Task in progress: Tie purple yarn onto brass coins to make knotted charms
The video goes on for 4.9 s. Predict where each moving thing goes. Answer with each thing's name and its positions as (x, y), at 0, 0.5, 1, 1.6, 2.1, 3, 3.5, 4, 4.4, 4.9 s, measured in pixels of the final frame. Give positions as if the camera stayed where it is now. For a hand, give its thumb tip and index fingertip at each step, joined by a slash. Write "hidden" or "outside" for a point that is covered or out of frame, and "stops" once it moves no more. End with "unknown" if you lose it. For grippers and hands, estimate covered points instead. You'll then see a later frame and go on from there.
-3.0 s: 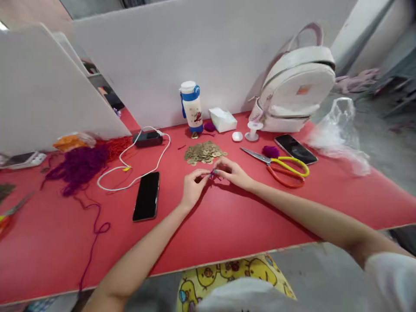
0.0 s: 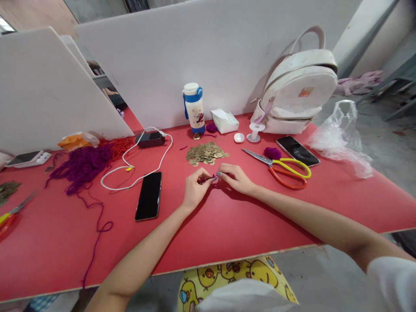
left hand: (217, 178)/(210, 182) (214, 177)/(208, 180) (211, 174)/(213, 175) (215, 179)/(214, 181) (212, 176)/(212, 178) (208, 170)/(208, 173) (219, 184)/(217, 187) (212, 174)/(212, 177) (219, 180)/(216, 182) (212, 176)/(212, 178)
right hand: (218, 173)/(222, 181) (224, 167)/(226, 176) (217, 176)/(217, 177) (217, 178)/(214, 181) (216, 177)/(215, 180) (221, 180)/(216, 183) (218, 174)/(217, 178) (215, 179)/(216, 182) (217, 173)/(219, 180) (213, 184)/(212, 187)

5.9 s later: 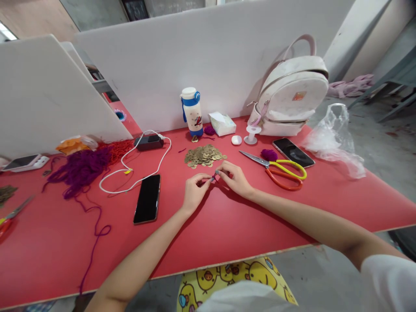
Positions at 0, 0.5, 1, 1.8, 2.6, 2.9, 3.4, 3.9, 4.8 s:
right hand: (217, 171)/(217, 177) (215, 174)/(214, 175) (214, 177)/(214, 176) (216, 170)/(216, 173) (216, 172)/(217, 175) (215, 172)/(214, 176) (212, 184)/(213, 188) (210, 185)/(216, 184) (220, 170)/(227, 179)

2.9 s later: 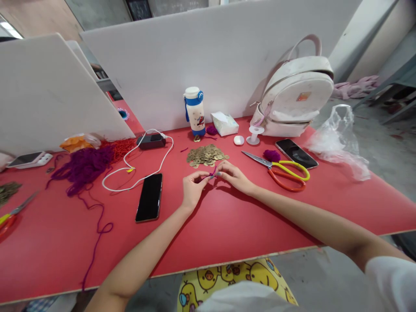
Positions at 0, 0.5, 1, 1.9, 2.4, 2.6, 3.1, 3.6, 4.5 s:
left hand: (212, 176)/(211, 175) (218, 181)/(217, 180) (217, 181)/(217, 181) (214, 178)/(210, 181) (215, 178)/(215, 177) (213, 175)/(212, 176) (211, 174)/(210, 177) (216, 180)/(213, 183) (216, 178)/(214, 182)
right hand: (217, 172)/(216, 176) (214, 183)/(215, 187) (212, 185)/(218, 184) (222, 170)/(229, 179) (223, 169)/(222, 168) (216, 178)/(217, 179) (214, 179)/(212, 182) (216, 176)/(216, 179) (218, 176)/(223, 184)

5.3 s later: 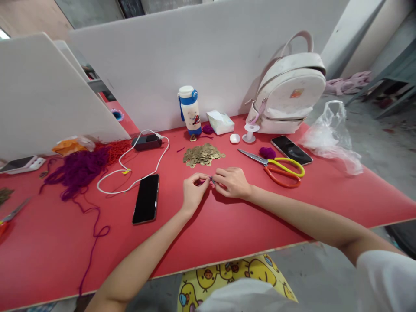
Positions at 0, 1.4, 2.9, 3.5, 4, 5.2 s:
right hand: (214, 182)/(217, 183) (218, 174)/(217, 179) (214, 177)/(215, 176) (215, 173)/(216, 174) (214, 174)/(216, 175) (210, 181)/(218, 182)

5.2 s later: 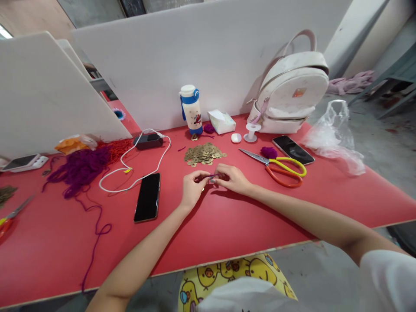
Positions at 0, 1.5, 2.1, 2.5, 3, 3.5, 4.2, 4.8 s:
right hand: (211, 180)/(219, 181) (216, 175)/(221, 183) (219, 171)/(225, 180) (219, 170)/(222, 179) (212, 178)/(211, 182) stops

